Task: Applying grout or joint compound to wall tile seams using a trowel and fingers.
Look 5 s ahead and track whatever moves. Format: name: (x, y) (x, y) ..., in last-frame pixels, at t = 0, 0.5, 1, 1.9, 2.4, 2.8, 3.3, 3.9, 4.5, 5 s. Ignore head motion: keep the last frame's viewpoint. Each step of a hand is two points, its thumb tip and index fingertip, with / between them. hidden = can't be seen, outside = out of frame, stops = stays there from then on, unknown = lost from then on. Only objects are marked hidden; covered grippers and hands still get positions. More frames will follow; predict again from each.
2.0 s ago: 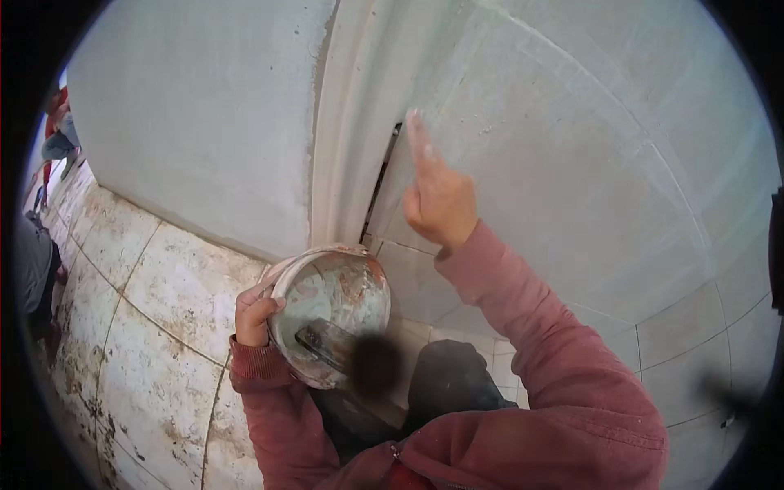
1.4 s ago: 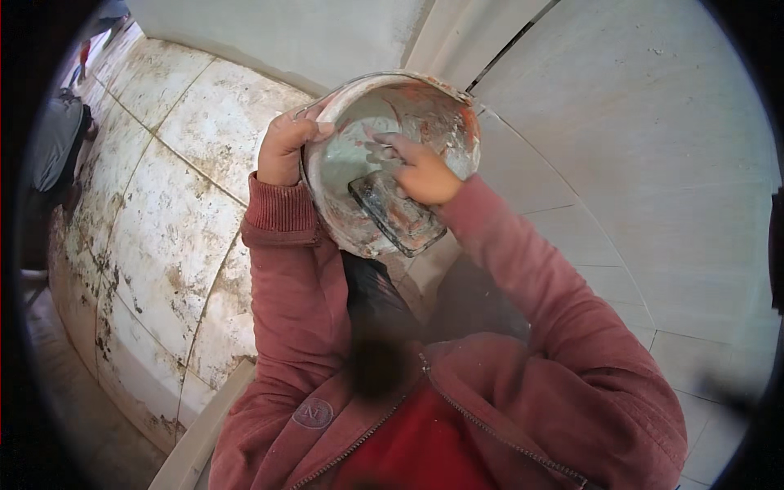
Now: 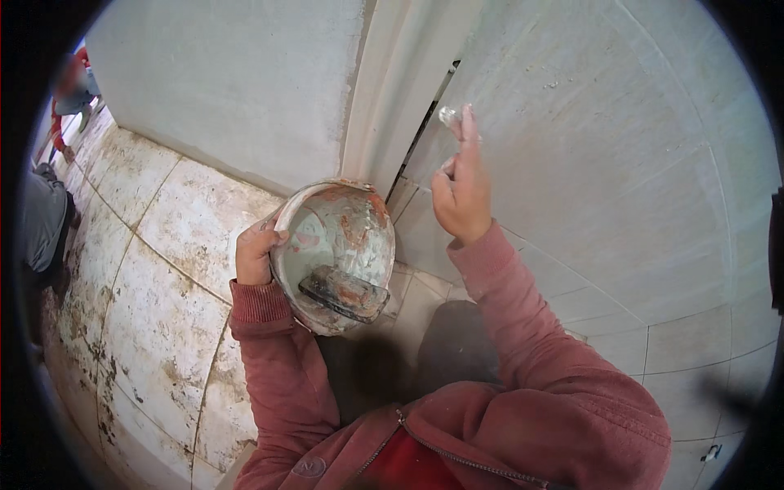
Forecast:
right hand: (451, 172)/(470, 116) (440, 182)/(463, 122) (424, 178)/(439, 118) (426, 189)/(439, 124) (452, 182)/(469, 121) (430, 206)/(445, 143) (361, 250)/(346, 219) (346, 244)/(336, 233) (444, 155)/(467, 94) (460, 155)/(481, 93)

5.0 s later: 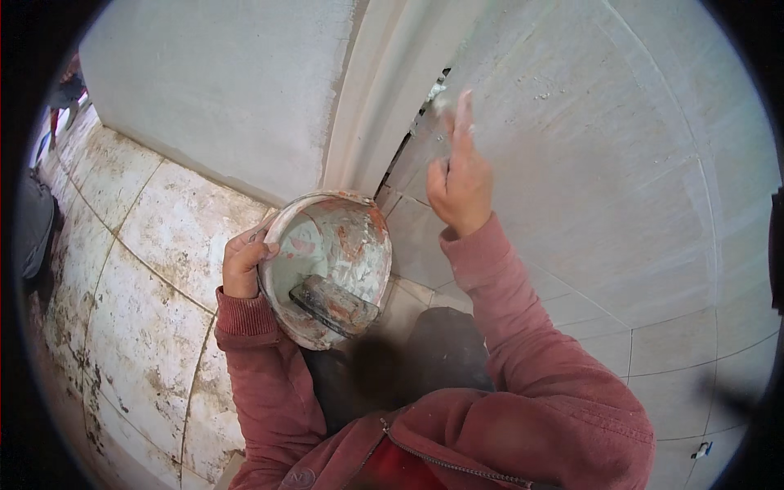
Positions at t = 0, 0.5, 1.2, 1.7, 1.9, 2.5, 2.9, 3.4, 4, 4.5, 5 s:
right hand: (450, 162)/(473, 99) (456, 161)/(472, 98) (459, 148)/(476, 84) (473, 122)/(507, 54) (442, 157)/(460, 93) (458, 135)/(482, 65) (487, 96)/(525, 23) (430, 188)/(452, 128) (437, 198)/(446, 136) (417, 196)/(413, 135) (417, 195)/(416, 129)

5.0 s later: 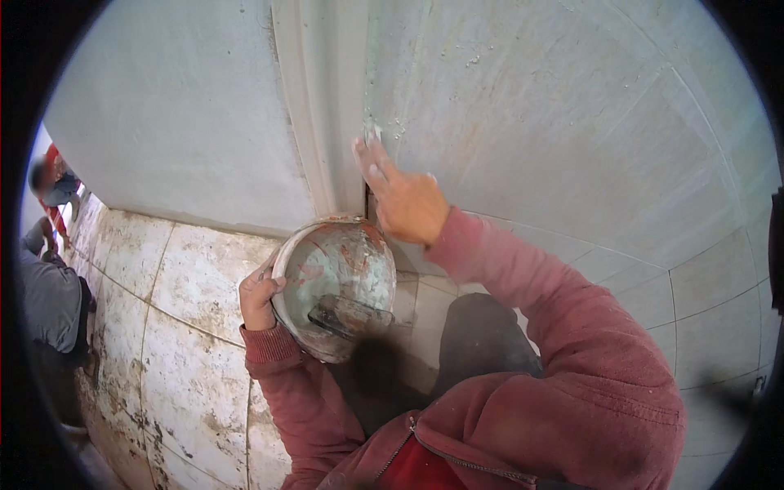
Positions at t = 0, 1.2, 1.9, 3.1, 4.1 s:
right hand: (393, 200)/(369, 142) (405, 156)/(414, 91) (402, 187)/(377, 132) (380, 198)/(366, 154) (398, 198)/(378, 167)

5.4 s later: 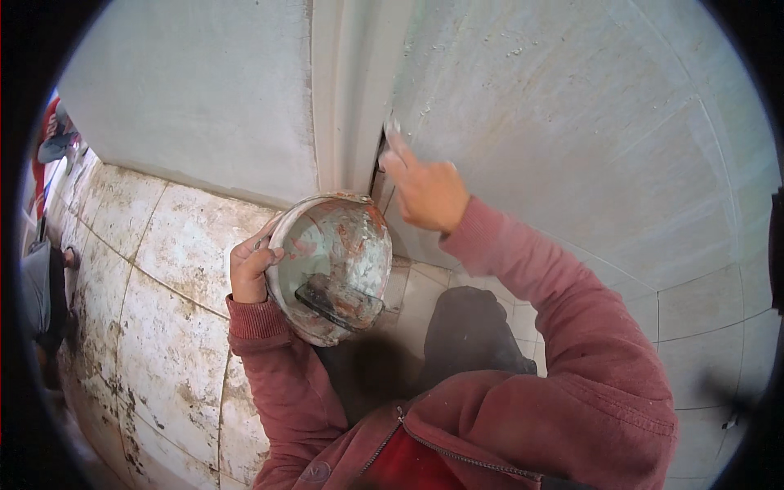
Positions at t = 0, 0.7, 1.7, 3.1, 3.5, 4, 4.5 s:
grout-stained plastic bucket with a trowel inside: (328, 269) (329, 269) (319, 278) stops
left hand: (275, 249)/(284, 214) (274, 252)/(285, 218) (272, 265)/(284, 226) (259, 253)/(275, 229) stops
right hand: (414, 178)/(398, 162) (417, 137)/(402, 108) (304, 258)/(295, 256) (397, 205)/(385, 178) (400, 210)/(384, 171) (409, 205)/(398, 156) (406, 199)/(388, 160)

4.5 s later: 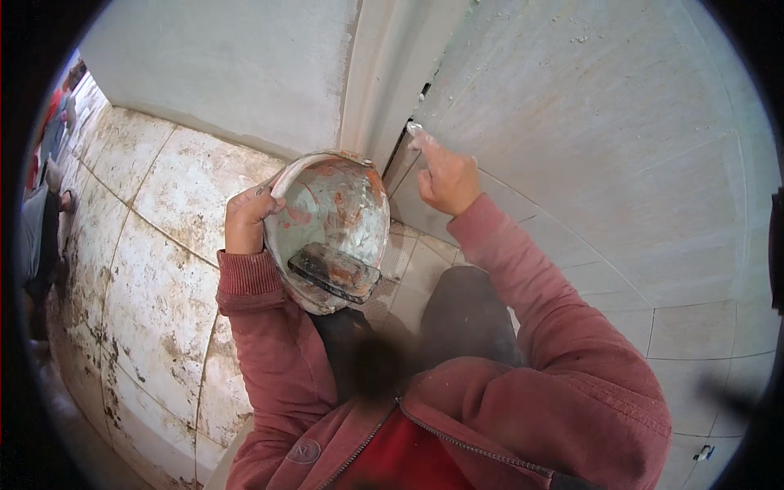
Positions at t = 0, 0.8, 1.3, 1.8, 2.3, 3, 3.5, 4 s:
right hand: (433, 165)/(422, 120) (428, 181)/(415, 152) (323, 223)/(312, 214) (322, 225)/(310, 227) (431, 159)/(420, 129) (435, 163)/(424, 126) (428, 162)/(415, 127) (429, 167)/(415, 139)

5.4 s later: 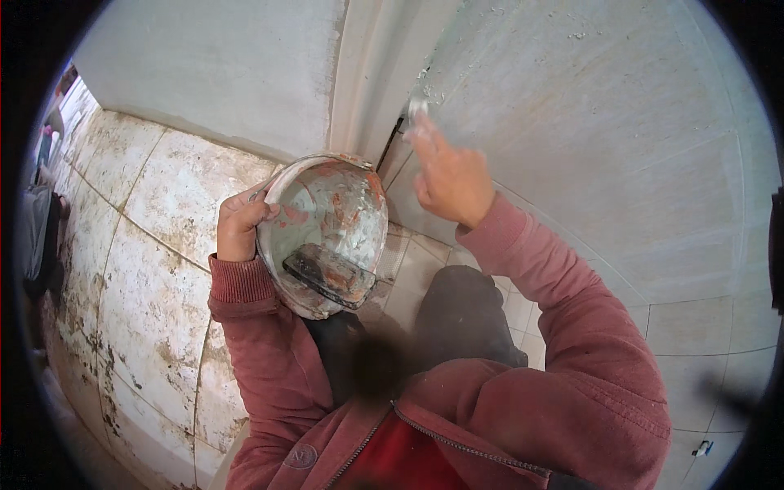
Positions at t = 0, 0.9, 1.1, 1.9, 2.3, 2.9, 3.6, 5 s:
right hand: (431, 170)/(417, 133) (429, 166)/(421, 145) (444, 138)/(434, 114) (442, 138)/(436, 98) (442, 152)/(438, 118) (439, 132)/(435, 106) (449, 130)/(444, 106) (456, 158)/(444, 140)

